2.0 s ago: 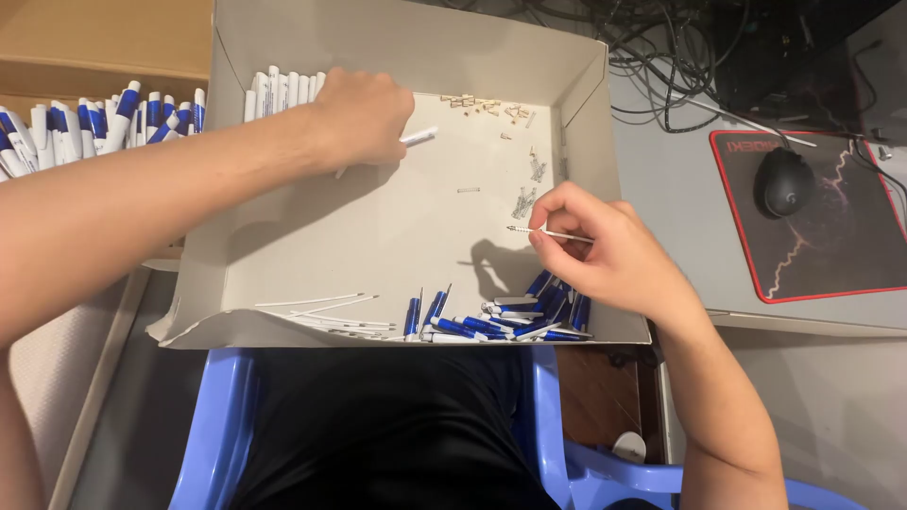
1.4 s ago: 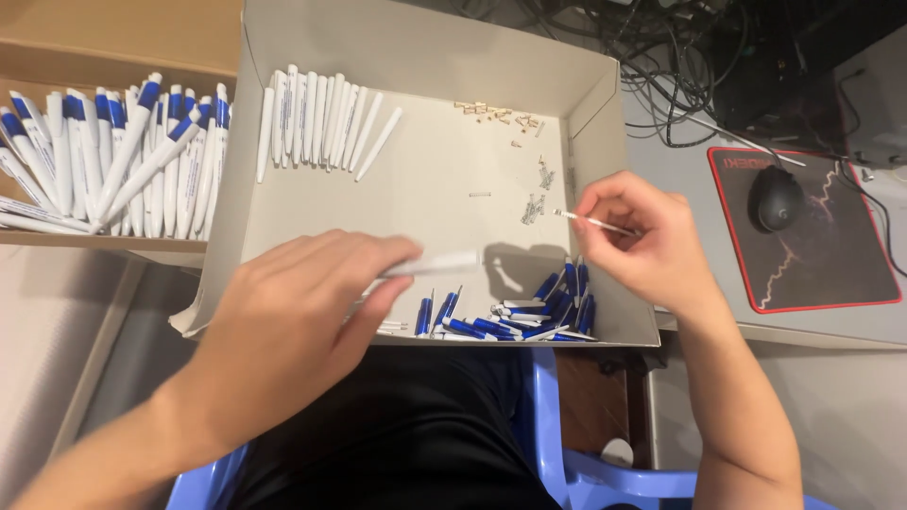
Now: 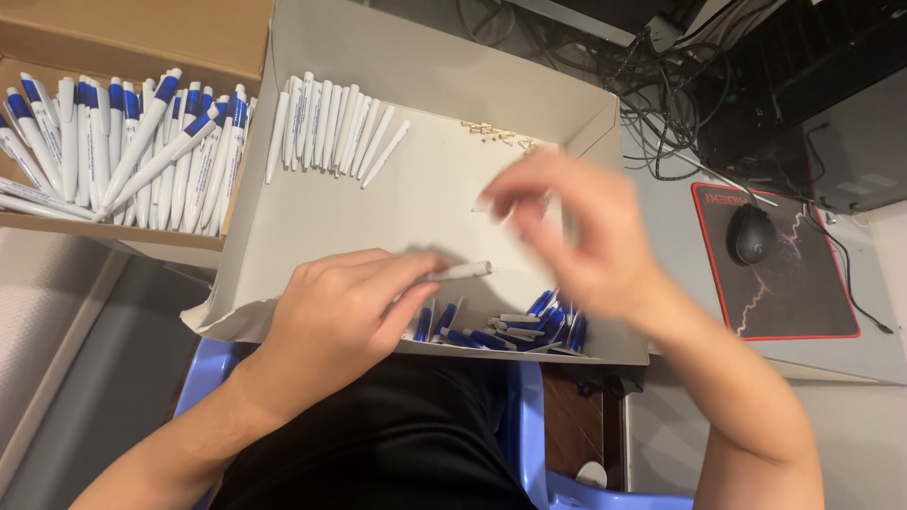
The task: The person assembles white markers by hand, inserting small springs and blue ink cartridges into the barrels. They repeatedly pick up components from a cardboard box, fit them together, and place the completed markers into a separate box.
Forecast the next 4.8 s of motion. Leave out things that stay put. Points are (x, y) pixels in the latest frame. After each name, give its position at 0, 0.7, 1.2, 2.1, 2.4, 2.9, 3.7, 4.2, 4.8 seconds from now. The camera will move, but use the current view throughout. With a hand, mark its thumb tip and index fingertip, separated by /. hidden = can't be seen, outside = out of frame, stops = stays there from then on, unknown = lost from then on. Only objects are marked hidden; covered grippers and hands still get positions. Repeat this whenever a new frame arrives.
left hand: (429, 284)/(442, 271) (425, 288)/(424, 275) (426, 285)/(425, 274) (426, 290)/(430, 281) (428, 291)/(439, 274) (433, 290)/(436, 273) (428, 290)/(428, 276) stops
right hand: (517, 211)/(487, 205) (530, 161)/(527, 172) (506, 188)/(510, 187) (481, 265)/(475, 259) (489, 262)/(477, 255) (492, 266)/(496, 252) (548, 303)/(540, 304) (531, 304)/(530, 294) (539, 291)/(540, 287)

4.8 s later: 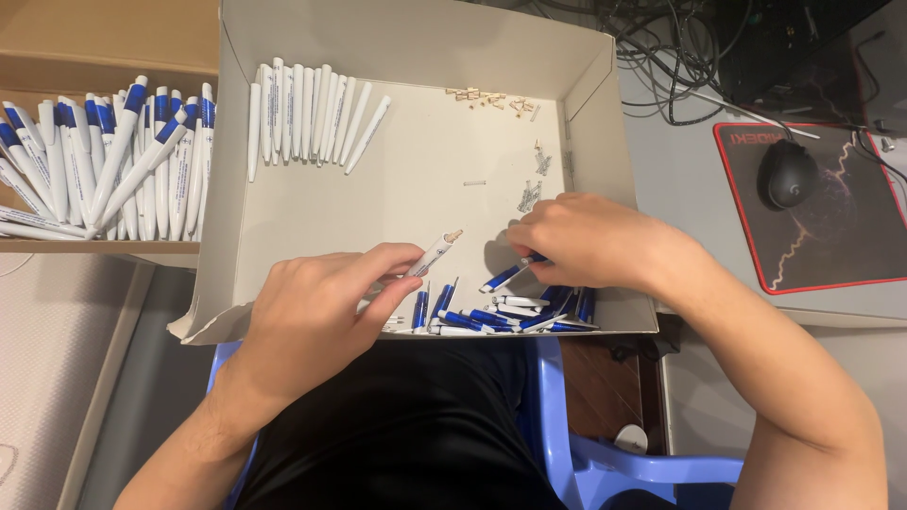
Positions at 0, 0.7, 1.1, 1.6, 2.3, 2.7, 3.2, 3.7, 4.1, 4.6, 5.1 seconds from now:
white pen barrel: (410, 273) (411, 271) (417, 270) (415, 269) (413, 259) (411, 258) (427, 253) (432, 249) (437, 233) (455, 228) (448, 236)
blue pen top with white clip: hidden (546, 185) (522, 214) (498, 224) (496, 234) (489, 243) (496, 249) (492, 243) (498, 228) (502, 230) (514, 239)
left hand: (412, 279)/(410, 266) (410, 277)/(413, 263) (417, 277)/(420, 257) (413, 277)/(421, 260) (405, 265)/(419, 253) (401, 273)/(401, 256) (409, 267)/(394, 271) (439, 257)/(420, 288) (438, 250)/(426, 244) (403, 256)/(451, 223) (411, 246)/(467, 223)
right hand: (541, 262)/(543, 258) (538, 195)/(542, 184) (544, 209)/(546, 194) (522, 217)/(521, 207) (523, 232)/(511, 221) (519, 249)/(503, 231) (519, 251)/(508, 240) (516, 246)/(506, 230) (515, 233)/(511, 230) (519, 233)/(513, 247) (532, 216)/(564, 278)

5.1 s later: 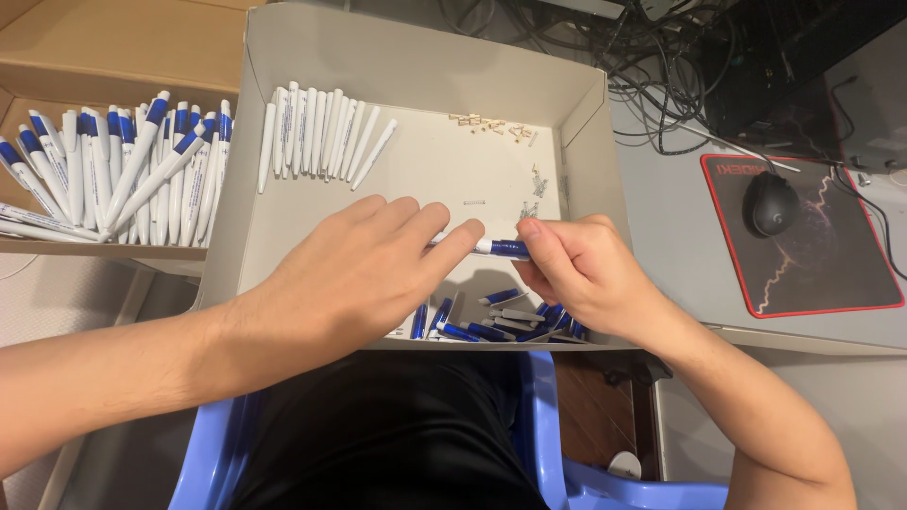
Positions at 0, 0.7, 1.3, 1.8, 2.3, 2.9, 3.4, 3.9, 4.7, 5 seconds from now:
white pen barrel: (446, 244) (456, 247) (456, 245) (456, 251) (457, 250) (458, 255) stops
blue pen top with white clip: (509, 248) (514, 253) (503, 249) (503, 250) (504, 251) (503, 255) (502, 262) (497, 254) (501, 261) (499, 263)
left hand: (411, 253)/(464, 231) (471, 266)/(450, 253) (457, 261)/(436, 252) (464, 274)/(467, 240) (456, 269)/(439, 258) (462, 274)/(446, 256) (460, 269)/(429, 269) (421, 267)/(426, 268) (460, 275)/(433, 270) (449, 267)/(421, 277)
right hand: (526, 226)/(555, 286) (532, 225)/(562, 285) (519, 265)/(515, 247) (528, 242)/(521, 260) (535, 236)/(507, 263) (519, 259)/(505, 254) (525, 251)/(513, 285) (508, 271)/(501, 246) (525, 252)/(523, 292) (507, 278)/(500, 259)

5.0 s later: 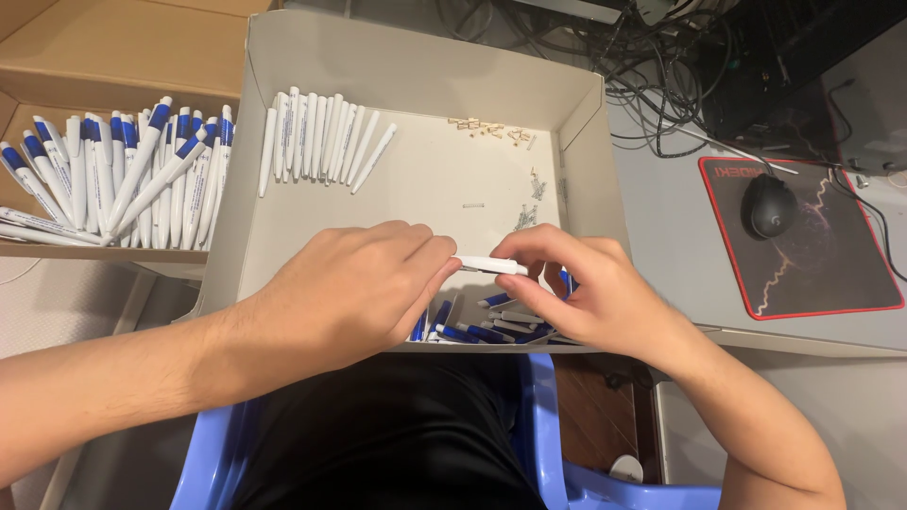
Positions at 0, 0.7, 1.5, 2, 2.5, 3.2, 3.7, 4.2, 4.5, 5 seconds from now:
white pen barrel: (458, 262) (456, 266) (459, 266) (460, 267) (460, 270) (461, 281) (460, 277) (421, 161) (372, 140) (278, 167)
blue pen top with white clip: (497, 266) (501, 271) (503, 270) (502, 271) (502, 274) (505, 289) (507, 280) (455, 128) (405, 102) (297, 78)
left hand: (448, 270)/(421, 280) (459, 284)/(428, 277) (458, 288)/(444, 270) (463, 282)/(429, 275) (452, 284)/(456, 265) (405, 270)/(438, 274) (463, 289)/(437, 275) (416, 184)/(444, 195) (376, 154)/(401, 94) (296, 133)/(294, 26)
right hand: (505, 281)/(499, 262) (519, 259)/(521, 301) (519, 261)/(525, 293) (509, 289)/(502, 263) (518, 268)/(522, 298) (525, 282)/(511, 287) (506, 291)/(504, 279) (516, 277)/(510, 276) (524, 273)/(519, 274) (522, 276)/(517, 279)

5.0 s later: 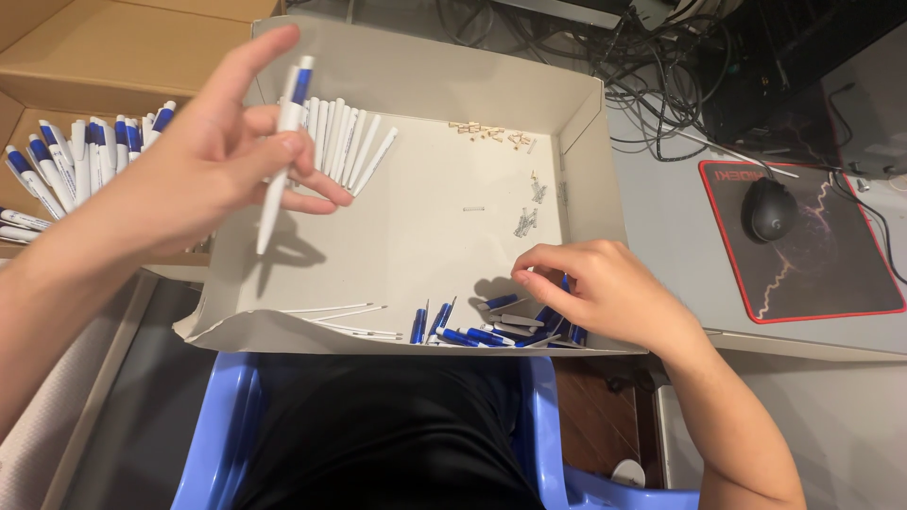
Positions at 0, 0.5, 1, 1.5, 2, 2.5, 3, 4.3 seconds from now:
white pen barrel: (281, 170) (176, 107) (90, 138) (98, 166) (109, 181) hidden hidden hidden
blue pen top with white clip: (300, 82) (181, 25) (109, 75) (121, 108) (131, 126) hidden hidden hidden
thin white ink refill: (347, 312) (347, 312) (347, 312) (347, 312) (347, 312) (347, 312) (347, 312) (381, 247)
left hand: (299, 137)/(297, 31) (189, 83)/outside (118, 99)/(100, 92) (126, 126)/(102, 116) (137, 141)/(112, 133) (195, 115)/(188, 105) (307, 315)/(308, 292) (367, 252)/(363, 249)

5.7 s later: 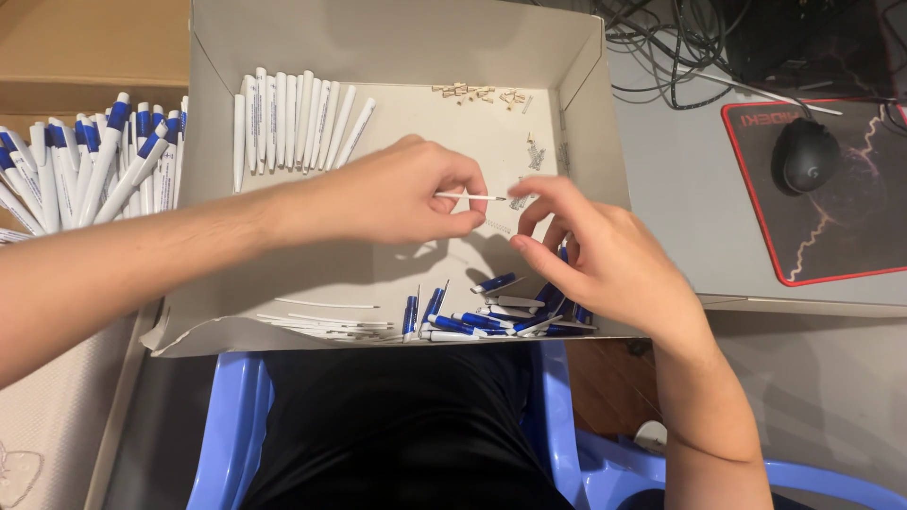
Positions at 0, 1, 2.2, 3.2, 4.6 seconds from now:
thin white ink refill: (456, 195) (469, 228) (494, 243) hidden hidden
small metal spring: hidden (513, 219) (516, 236) (516, 243) hidden
white pen barrel: (354, 136) (354, 136) (354, 136) (353, 144) (385, 245)
left hand: (466, 224)/(469, 223) (453, 232)/(471, 260) (466, 255)/(506, 239) (347, 133)/(334, 130) (378, 253)/(385, 237)
right hand: (527, 244)/(511, 197) (540, 222)/(526, 222) (528, 236)/(510, 235) (512, 253)/(507, 246) (460, 236)/(434, 224)

